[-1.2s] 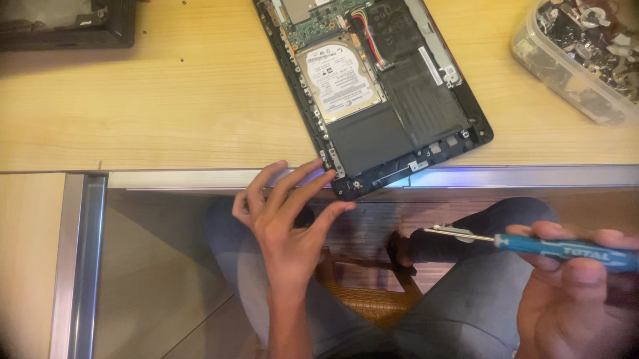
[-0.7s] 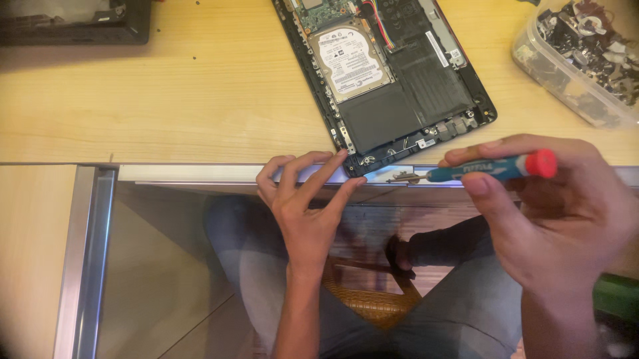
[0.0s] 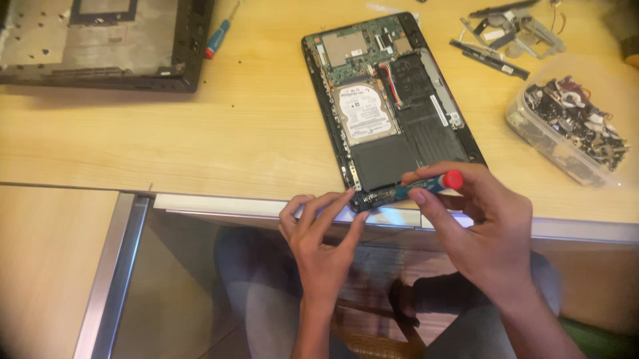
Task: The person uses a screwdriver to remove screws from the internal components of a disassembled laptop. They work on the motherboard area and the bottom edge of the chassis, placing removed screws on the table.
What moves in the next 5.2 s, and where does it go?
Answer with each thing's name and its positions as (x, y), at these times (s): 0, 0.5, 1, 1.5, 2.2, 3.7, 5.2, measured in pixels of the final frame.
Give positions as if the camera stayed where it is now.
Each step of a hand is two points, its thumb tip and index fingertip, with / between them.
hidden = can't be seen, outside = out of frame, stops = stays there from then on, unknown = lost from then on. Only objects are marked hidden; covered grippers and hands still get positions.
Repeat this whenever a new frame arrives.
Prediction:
teal screwdriver with red cap: (417, 186) (419, 188) (414, 189) (418, 190) (466, 218) (463, 243) (425, 192)
left hand: (364, 216)/(354, 198) (362, 217)/(349, 199) (362, 217)/(349, 199) (363, 222)/(349, 200) (383, 247)/(380, 244) (377, 247)/(377, 245) (347, 229)/(356, 210)
right hand: (414, 201)/(428, 187) (415, 198)/(430, 185) (410, 199)/(427, 187) (416, 199)/(429, 186) (479, 220)/(484, 208) (474, 250)/(489, 239) (424, 197)/(443, 185)

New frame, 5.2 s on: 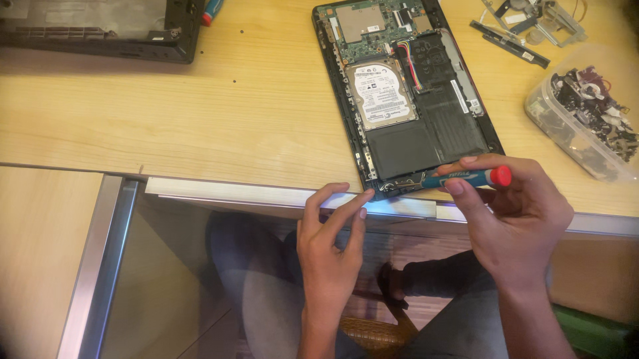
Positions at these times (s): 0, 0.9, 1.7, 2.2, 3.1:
teal screwdriver with red cap: (451, 181) (450, 176) (442, 179) (441, 180) (424, 187)
right hand: (450, 186)/(473, 174) (446, 180)/(471, 170) (437, 189)/(457, 173) (435, 190)/(455, 178) (409, 200)/(417, 182)

